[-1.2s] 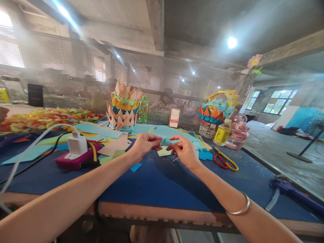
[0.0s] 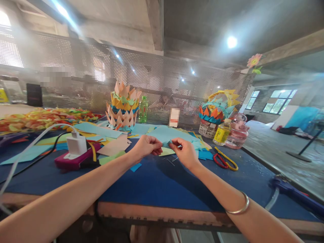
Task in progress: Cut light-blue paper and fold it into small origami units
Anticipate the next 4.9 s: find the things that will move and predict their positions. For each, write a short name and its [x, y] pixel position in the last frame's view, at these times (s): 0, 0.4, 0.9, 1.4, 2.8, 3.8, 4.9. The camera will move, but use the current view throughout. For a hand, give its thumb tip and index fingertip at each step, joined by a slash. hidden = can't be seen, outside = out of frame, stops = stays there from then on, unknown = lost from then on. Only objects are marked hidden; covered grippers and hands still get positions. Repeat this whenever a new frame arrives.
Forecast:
left hand: [165, 144]/[162, 148] [163, 144]/[163, 146] [163, 143]/[161, 145] [162, 142]/[160, 146] [165, 145]/[163, 148] [161, 153]/[165, 149] [164, 147]/[163, 151]

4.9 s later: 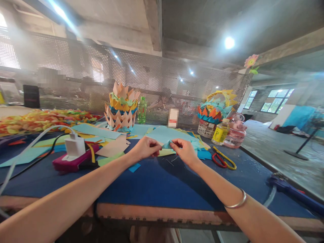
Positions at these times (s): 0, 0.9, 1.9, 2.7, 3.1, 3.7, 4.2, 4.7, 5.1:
left hand: [163, 148]/[162, 152] [166, 148]/[165, 148] [162, 144]/[162, 142] [163, 144]/[165, 140] [162, 146]/[164, 143] [164, 146]/[163, 144] [165, 146]/[165, 143] [162, 145]/[163, 144] [165, 142]/[165, 140]

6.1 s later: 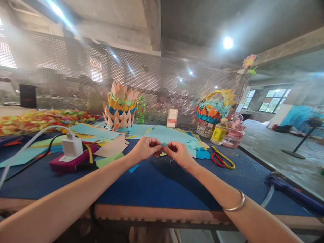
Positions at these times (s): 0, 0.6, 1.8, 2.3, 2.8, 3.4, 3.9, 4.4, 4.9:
left hand: [165, 148]/[164, 149] [165, 146]/[162, 148] [166, 152]/[162, 152] [165, 152]/[160, 154] [164, 149]/[161, 149] [163, 148]/[158, 149] [162, 146]/[158, 147] [159, 145]/[158, 146] [158, 144]/[155, 145]
right hand: [162, 149]/[166, 152] [164, 148]/[167, 153] [164, 148]/[164, 151] [164, 149]/[163, 151] [165, 149]/[166, 150] [164, 149]/[165, 150] [166, 147]/[166, 148] [170, 146]/[167, 145] [170, 145]/[168, 145]

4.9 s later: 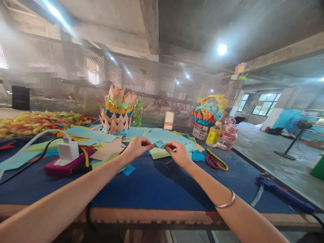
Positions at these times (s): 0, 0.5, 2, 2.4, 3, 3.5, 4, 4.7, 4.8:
small light-blue origami unit: [159, 143] [159, 144] [174, 142] [175, 139] hidden hidden hidden hidden hidden
light-blue paper rectangle: hidden hidden hidden [142, 141] [157, 146] [158, 147] [159, 143] [160, 146] [160, 146]
left hand: [155, 147]/[152, 148] [152, 145]/[151, 148] [156, 148]/[154, 153] [157, 148]/[155, 153] [158, 144]/[157, 146] [158, 144]/[158, 146] [157, 142]/[159, 148] [160, 147]/[162, 145] [160, 147]/[162, 145]
right hand: [166, 148]/[164, 148] [166, 148]/[164, 148] [174, 148]/[178, 152] [174, 142]/[176, 145] [166, 143]/[164, 141] [165, 144]/[166, 144] [163, 147]/[164, 149] [164, 145]/[168, 141] [164, 144]/[166, 141]

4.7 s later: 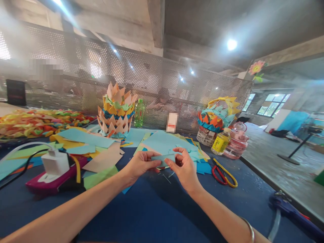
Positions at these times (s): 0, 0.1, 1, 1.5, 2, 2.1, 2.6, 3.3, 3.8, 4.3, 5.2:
light-blue paper rectangle: [164, 160] [163, 160] [164, 159] [164, 159] [163, 160] [163, 160] [163, 158] [162, 158] [165, 159] [161, 158] [157, 167]
left hand: [164, 163]/[166, 158] [164, 162]/[165, 159] [164, 160]/[160, 166] [165, 161]/[160, 165] [165, 163]/[164, 165] [165, 164]/[163, 166] [164, 162]/[161, 165] [162, 162]/[158, 166] [162, 167]/[162, 164] [161, 165]/[158, 163] [164, 163]/[161, 167]
right hand: [168, 159]/[173, 152] [168, 158]/[171, 153] [170, 156]/[175, 164] [170, 157]/[174, 164] [169, 158]/[175, 166] [169, 158]/[175, 166] [164, 163]/[166, 161] [170, 157]/[169, 150] [163, 166]/[169, 151] [168, 159]/[171, 150] [217, 168]/[220, 170]

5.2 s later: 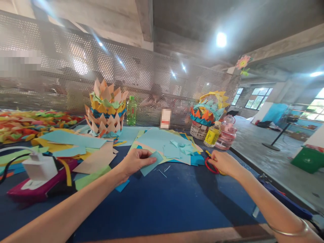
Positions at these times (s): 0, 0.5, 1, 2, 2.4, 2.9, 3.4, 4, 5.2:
light-blue paper rectangle: [151, 163] [149, 164] [146, 160] [145, 161] [145, 161] [145, 162] [145, 163] stops
red and yellow scissors: [214, 164] [213, 156] [171, 162] [170, 166] [170, 168] [170, 168] [170, 169] [169, 172] [209, 160]
left hand: [158, 159]/[155, 163] [158, 159]/[158, 159] [153, 154]/[155, 155] [154, 152]/[154, 155] [154, 152]/[154, 155] [154, 153]/[154, 156] [154, 153]/[154, 157] [155, 156]/[156, 160] [157, 156]/[155, 161]
right hand: [208, 160]/[212, 161] [209, 163]/[208, 155] [163, 164]/[168, 169] [162, 170]/[164, 170] [161, 171]/[164, 172] [161, 173]/[165, 174] [161, 174]/[167, 175] [160, 177]/[170, 176] [202, 154]/[207, 155]

